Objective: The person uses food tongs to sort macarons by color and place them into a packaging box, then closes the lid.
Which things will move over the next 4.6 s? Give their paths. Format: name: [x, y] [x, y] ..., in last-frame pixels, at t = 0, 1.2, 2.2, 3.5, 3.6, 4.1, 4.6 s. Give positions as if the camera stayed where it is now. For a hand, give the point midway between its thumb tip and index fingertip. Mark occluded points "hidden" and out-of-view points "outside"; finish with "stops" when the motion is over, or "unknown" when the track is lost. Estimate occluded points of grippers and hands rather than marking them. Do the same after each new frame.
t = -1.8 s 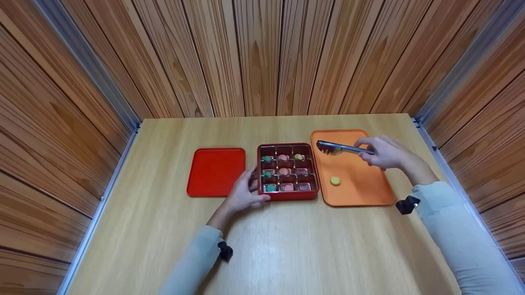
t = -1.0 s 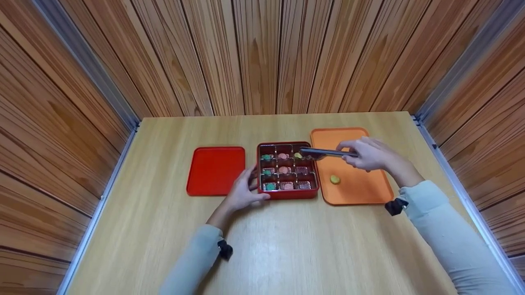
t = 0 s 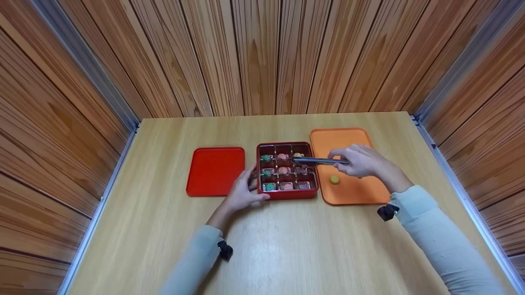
metal food tongs: [322, 161] [324, 161] [345, 162] [356, 174] stops
right hand: [336, 165] [338, 165] [358, 167] [369, 180] stops

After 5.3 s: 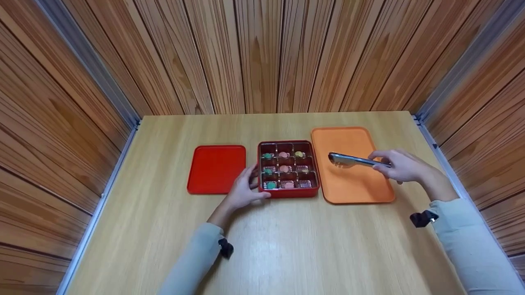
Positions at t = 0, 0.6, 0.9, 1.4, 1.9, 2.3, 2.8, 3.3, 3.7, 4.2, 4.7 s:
metal food tongs: [359, 161] [352, 156] [347, 158] [337, 162] [327, 168] [325, 172] [325, 173] [327, 167] [333, 162] [348, 156] [364, 149]
yellow macaron: [337, 163] [330, 159] [324, 161] hidden hidden hidden [305, 183] stops
right hand: [373, 168] [366, 164] [361, 164] [352, 168] [343, 173] [341, 177] [341, 177] [342, 174] [346, 168] [361, 163] [374, 157]

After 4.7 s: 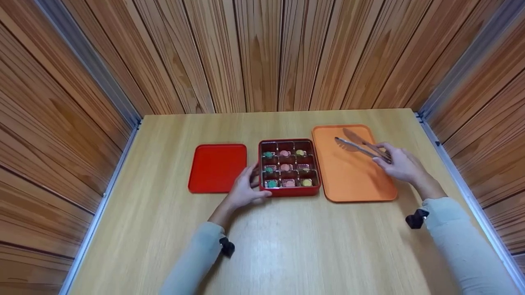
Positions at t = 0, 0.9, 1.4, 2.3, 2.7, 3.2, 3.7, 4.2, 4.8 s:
metal food tongs: [365, 147] [392, 139] [399, 141] [401, 152] [398, 153] [399, 156] stops
left hand: [269, 176] [270, 176] [269, 176] [269, 176] [269, 176] [269, 176] [268, 172] [255, 158] [230, 148]
right hand: [376, 155] [402, 149] [410, 151] [411, 159] [408, 163] [407, 166] [407, 148] [376, 139] [337, 130]

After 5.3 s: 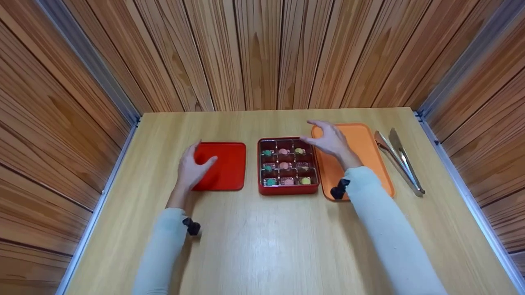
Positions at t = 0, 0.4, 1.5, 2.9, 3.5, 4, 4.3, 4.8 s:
red square box lid: [217, 166] [217, 166] [217, 166] [218, 166] [217, 165] [216, 164] [216, 161] [222, 154]
left hand: [212, 149] [208, 156] [194, 170] [207, 177] [209, 182] [208, 182] [208, 180] [214, 174]
right hand: [309, 130] [292, 132] [231, 152] [224, 172] [225, 167] [228, 168] [227, 165] [234, 158]

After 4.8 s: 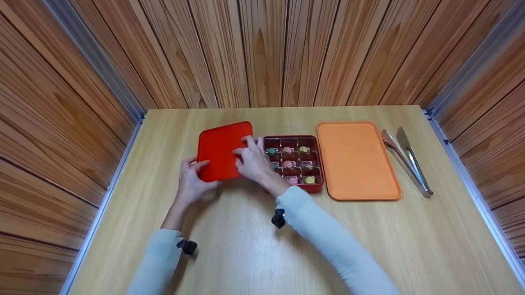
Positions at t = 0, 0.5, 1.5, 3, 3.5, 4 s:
red square box lid: [226, 152] [238, 148] [279, 144] [291, 140] [292, 134] [291, 134]
left hand: [217, 171] [230, 167] [268, 160] [273, 150] [263, 133] [260, 129]
right hand: [238, 156] [252, 152] [291, 150] [320, 119] [323, 113] [323, 120]

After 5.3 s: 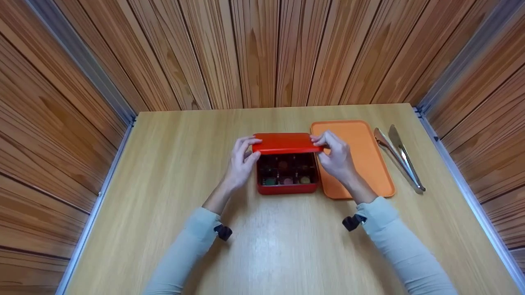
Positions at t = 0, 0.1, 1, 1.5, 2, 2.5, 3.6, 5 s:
red square box lid: [285, 143] [285, 145] [286, 155] [287, 157] stops
left hand: [266, 148] [266, 150] [271, 171] [274, 178] [273, 177] [268, 152] [275, 151] [277, 148]
right hand: [321, 146] [322, 149] [320, 166] [312, 177] [312, 177] [309, 144] [306, 143] [301, 141]

